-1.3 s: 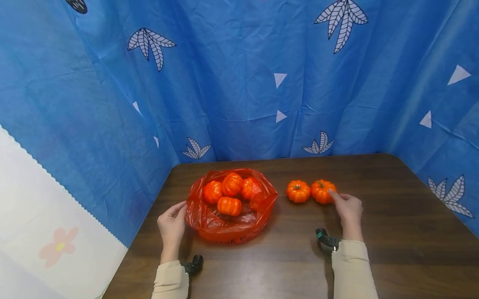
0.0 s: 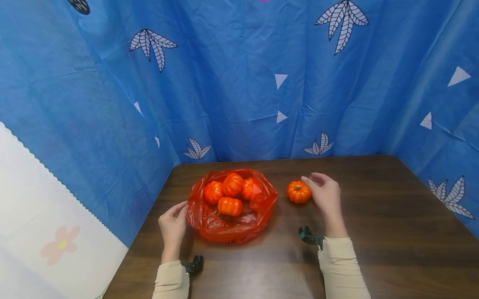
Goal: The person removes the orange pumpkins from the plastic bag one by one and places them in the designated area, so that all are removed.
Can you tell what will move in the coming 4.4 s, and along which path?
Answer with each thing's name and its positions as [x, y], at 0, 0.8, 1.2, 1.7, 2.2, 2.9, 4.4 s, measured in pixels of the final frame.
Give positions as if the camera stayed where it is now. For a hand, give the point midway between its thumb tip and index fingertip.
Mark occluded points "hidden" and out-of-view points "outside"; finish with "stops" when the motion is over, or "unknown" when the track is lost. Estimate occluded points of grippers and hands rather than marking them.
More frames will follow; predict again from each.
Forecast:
right hand: [309, 175] [285, 178] [275, 181] [264, 184] [255, 186] [241, 194] [233, 207]

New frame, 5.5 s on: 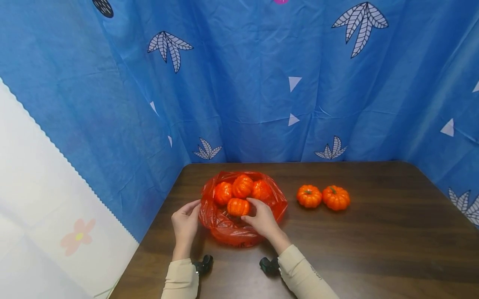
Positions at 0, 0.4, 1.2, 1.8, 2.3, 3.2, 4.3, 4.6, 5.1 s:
small orange pumpkin: [239, 208] [239, 207] [239, 207] [240, 207] [242, 207] [242, 207] [245, 205] [247, 204] [249, 202]
right hand: [243, 209] [242, 210] [242, 210] [242, 210] [244, 208] [245, 206] [250, 201] [252, 199] [255, 197]

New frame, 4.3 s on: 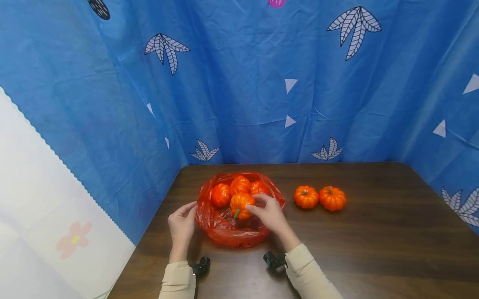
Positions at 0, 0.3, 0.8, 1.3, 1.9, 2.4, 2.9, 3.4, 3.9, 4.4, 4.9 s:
small orange pumpkin: [242, 206] [244, 205] [246, 203] [250, 200] [256, 196] [266, 192] [279, 186] [290, 183] [302, 179] [313, 177] [323, 177]
right hand: [248, 202] [249, 200] [253, 198] [257, 196] [263, 193] [275, 188] [288, 183] [301, 180] [314, 177] [326, 176] [336, 175]

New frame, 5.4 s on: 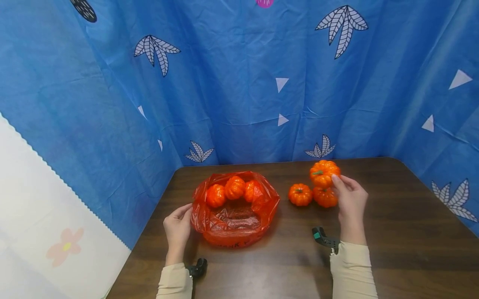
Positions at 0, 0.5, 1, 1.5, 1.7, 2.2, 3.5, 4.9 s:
small orange pumpkin: [325, 174] [335, 174] [342, 175] [347, 176] [349, 177] [356, 182] [355, 191] [353, 194]
right hand: [338, 174] [348, 175] [355, 177] [360, 178] [362, 179] [368, 185] [368, 193] [366, 198]

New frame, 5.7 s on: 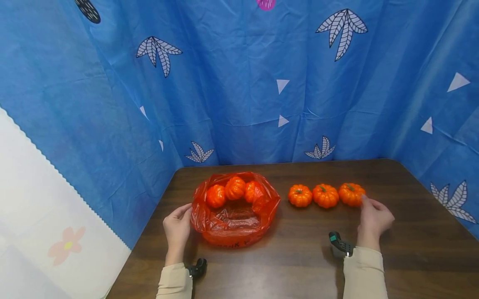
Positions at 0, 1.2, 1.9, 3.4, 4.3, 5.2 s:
right hand: [368, 197] [325, 178] [298, 180] [247, 183] [239, 188] [238, 188]

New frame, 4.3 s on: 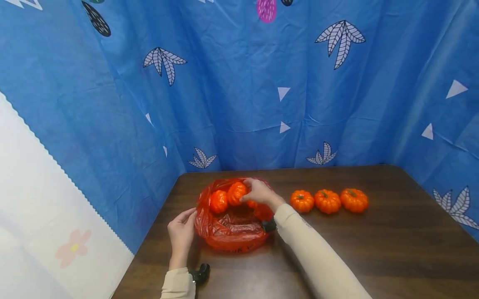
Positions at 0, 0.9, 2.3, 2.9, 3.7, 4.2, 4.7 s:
small orange pumpkin: [238, 194] [238, 194] [239, 197] [242, 198] [252, 201] [263, 203] [276, 201]
right hand: [241, 192] [240, 193] [242, 196] [245, 196] [254, 197] [265, 198] [278, 195]

